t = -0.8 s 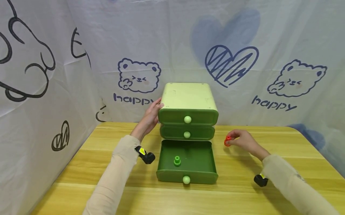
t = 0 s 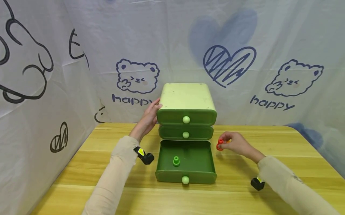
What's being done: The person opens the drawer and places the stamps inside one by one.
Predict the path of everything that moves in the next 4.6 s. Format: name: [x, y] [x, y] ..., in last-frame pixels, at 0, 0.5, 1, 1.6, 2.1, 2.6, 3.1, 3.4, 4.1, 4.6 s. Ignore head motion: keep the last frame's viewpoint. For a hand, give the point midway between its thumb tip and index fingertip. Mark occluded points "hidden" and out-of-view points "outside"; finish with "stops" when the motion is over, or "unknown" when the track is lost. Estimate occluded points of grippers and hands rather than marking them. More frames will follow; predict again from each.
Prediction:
red stamp: [220, 145] [215, 146] [207, 152] [197, 157] [191, 159] [187, 160] [185, 159] stops
right hand: [216, 142] [210, 143] [203, 149] [193, 155] [188, 157] [185, 158] [183, 157] [182, 158] [183, 155] [191, 146]

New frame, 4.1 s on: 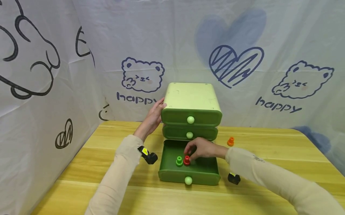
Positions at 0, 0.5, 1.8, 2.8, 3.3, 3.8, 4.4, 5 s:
right hand: [186, 155] [194, 146] [227, 132] [227, 137] [225, 138] [225, 139] [224, 139] [222, 139]

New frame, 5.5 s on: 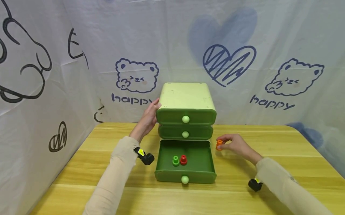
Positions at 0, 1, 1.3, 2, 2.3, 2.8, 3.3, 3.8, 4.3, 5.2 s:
orange stamp: [219, 145] [216, 148] [213, 148] [202, 153] [198, 156] [193, 159] [192, 159] [193, 159] [190, 155] [190, 155]
right hand: [214, 141] [210, 144] [207, 143] [198, 151] [194, 155] [190, 157] [189, 158] [188, 157] [188, 152] [185, 173]

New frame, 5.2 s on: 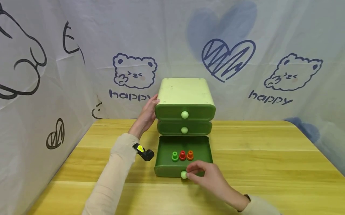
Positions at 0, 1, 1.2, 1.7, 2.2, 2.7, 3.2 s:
green drawer with round knob: [184, 162] [185, 163] [186, 159] [185, 149] [184, 144] [184, 142] [183, 141]
right hand: [184, 168] [181, 174] [183, 169] [181, 157] [181, 150] [181, 147] [182, 147]

